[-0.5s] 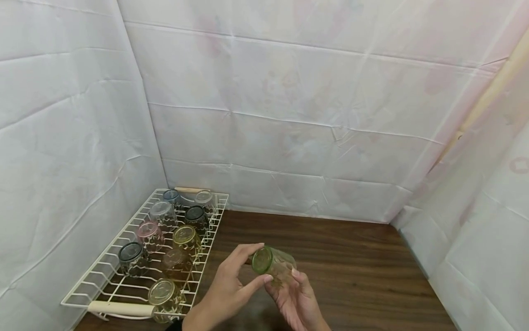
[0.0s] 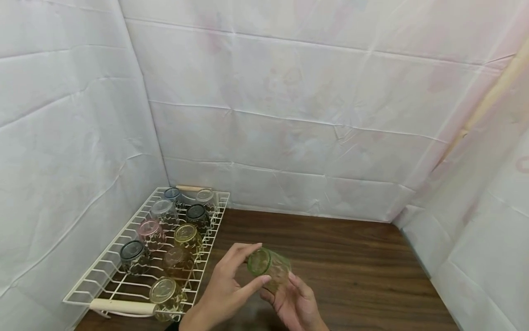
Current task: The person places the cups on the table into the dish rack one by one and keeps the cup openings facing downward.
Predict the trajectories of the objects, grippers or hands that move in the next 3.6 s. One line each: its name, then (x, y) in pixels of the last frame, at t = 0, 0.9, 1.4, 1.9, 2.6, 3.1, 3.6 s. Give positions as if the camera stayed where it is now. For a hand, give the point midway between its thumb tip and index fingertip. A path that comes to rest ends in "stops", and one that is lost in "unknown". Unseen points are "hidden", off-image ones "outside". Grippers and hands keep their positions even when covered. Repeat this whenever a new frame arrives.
green glass cup: (269, 267) (205, 255) (126, 269) (109, 280) (113, 271) (114, 275) (115, 282)
left hand: (266, 263) (198, 253) (116, 259) (99, 271) (102, 264) (108, 265) (109, 273)
right hand: (275, 270) (292, 256) (320, 242) (325, 241) (328, 241) (336, 242) (336, 242)

